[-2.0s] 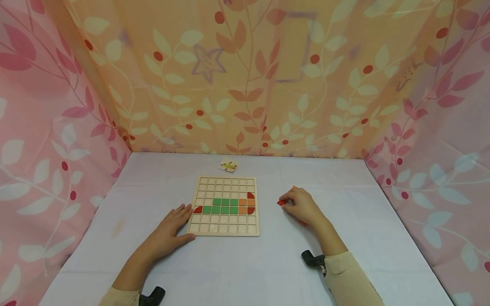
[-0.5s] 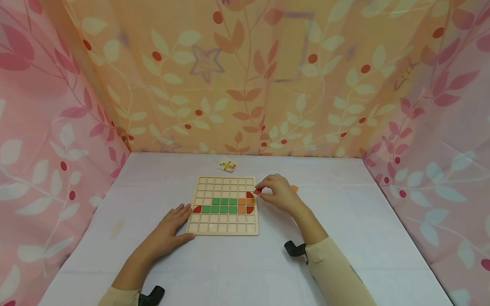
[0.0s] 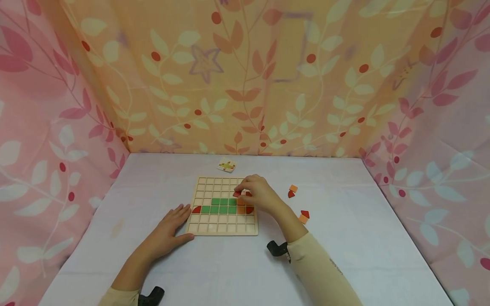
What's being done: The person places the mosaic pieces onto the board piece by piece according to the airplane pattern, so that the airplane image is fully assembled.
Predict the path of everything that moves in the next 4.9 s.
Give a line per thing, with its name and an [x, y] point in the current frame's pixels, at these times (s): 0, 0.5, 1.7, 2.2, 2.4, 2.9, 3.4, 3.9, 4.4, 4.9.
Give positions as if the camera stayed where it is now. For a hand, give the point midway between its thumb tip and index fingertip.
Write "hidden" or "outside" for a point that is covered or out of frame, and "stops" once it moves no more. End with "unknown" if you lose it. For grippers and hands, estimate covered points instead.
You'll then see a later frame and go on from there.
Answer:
red quarter-circle mosaic piece: [237, 194] [220, 199] [207, 202] stops
right hand: [236, 195] [217, 200] [203, 203] [203, 203] [204, 203] [205, 203] [205, 203] [211, 194] [245, 183] [276, 181]

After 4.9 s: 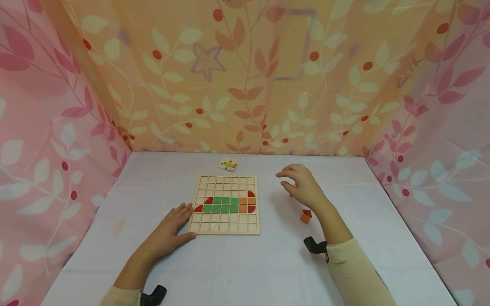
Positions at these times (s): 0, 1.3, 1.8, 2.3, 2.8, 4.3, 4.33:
orange square mosaic piece: hidden [296, 187] [295, 188] [295, 188] [295, 184] [255, 182] [254, 182]
right hand: [278, 180] [295, 187] [294, 187] [295, 187] [295, 184] [254, 183] [253, 183]

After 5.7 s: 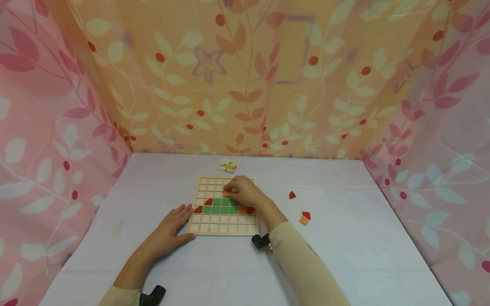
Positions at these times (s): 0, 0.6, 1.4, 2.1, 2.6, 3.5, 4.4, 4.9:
right hand: [224, 193] [223, 195] [222, 195] [226, 194] [246, 188] [283, 187] [291, 196] [291, 196]

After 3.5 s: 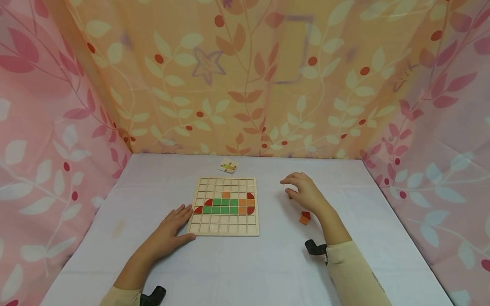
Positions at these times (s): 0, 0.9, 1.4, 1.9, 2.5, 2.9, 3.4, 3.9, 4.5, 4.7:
red quarter-circle mosaic piece: hidden [291, 195] [291, 195] [290, 195] [288, 194] [280, 189] [268, 186] [258, 184] [246, 183] [242, 183]
right hand: [283, 187] [290, 195] [290, 196] [290, 197] [288, 195] [279, 190] [268, 187] [257, 185] [244, 184] [240, 184]

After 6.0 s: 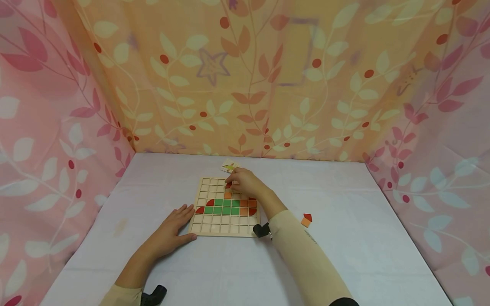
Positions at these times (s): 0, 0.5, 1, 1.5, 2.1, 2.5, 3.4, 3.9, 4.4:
right hand: [226, 186] [226, 189] [225, 190] [225, 190] [225, 189] [225, 190] [229, 187] [252, 186] [281, 199]

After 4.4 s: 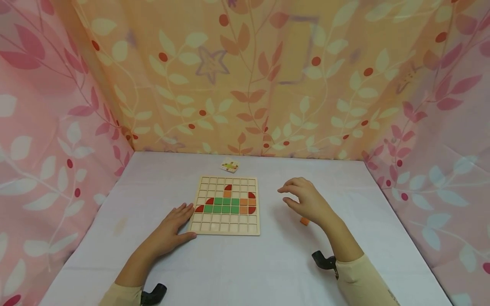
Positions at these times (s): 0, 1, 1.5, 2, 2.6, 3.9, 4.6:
orange square mosaic piece: [305, 221] [305, 221] [304, 221] [305, 222] [304, 221] [294, 194] [243, 198]
right hand: [280, 198] [300, 211] [301, 220] [303, 224] [303, 223] [292, 196] [239, 200]

